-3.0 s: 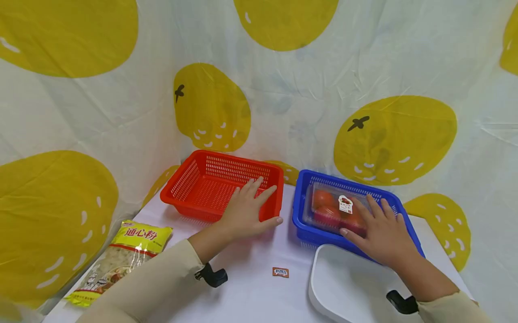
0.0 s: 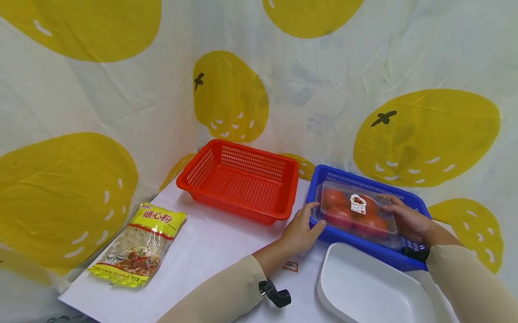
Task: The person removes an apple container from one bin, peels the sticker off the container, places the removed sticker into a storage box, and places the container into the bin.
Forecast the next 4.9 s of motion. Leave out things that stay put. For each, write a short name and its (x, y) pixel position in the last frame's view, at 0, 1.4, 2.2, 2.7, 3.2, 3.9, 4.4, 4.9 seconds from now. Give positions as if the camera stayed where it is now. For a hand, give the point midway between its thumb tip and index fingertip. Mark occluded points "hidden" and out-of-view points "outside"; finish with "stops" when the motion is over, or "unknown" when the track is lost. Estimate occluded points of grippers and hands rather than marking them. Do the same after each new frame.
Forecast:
clear plastic container of red fruit: (356, 214) (369, 215) (250, 255) (206, 263) stops
white sticker with red fruit picture: (358, 204) (375, 201) (258, 244) (211, 254) stops
left hand: (328, 213) (331, 186) (241, 205) (198, 214) (196, 230) (198, 232) stops
right hand: (387, 201) (413, 196) (300, 234) (250, 245) (247, 239) (213, 244) (214, 243) (217, 238)

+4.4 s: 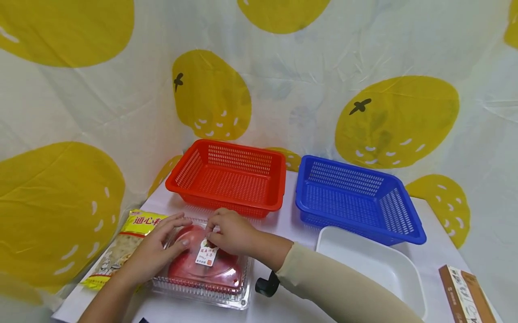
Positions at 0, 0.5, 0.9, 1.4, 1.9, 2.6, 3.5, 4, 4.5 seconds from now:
white sticker with red fruit picture: (207, 252) (210, 251) (286, 255) (348, 263) (345, 274) stops
right hand: (212, 240) (215, 234) (291, 235) (352, 252) (350, 266) (342, 255) (253, 236) (242, 238) (242, 245)

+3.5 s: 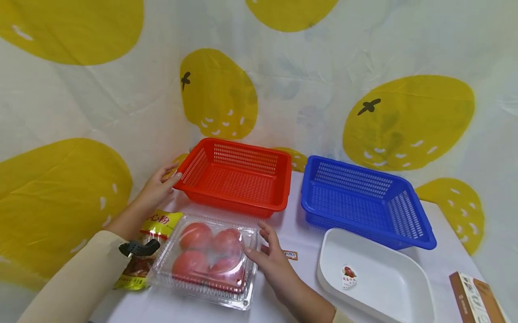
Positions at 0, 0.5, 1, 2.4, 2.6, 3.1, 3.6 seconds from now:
clear plastic container of red fruit: (208, 257) (207, 257) (206, 258) (249, 167) (241, 168) (227, 168) hidden
right hand: (257, 236) (246, 237) (246, 244) (282, 150) (270, 152) (257, 151) unknown

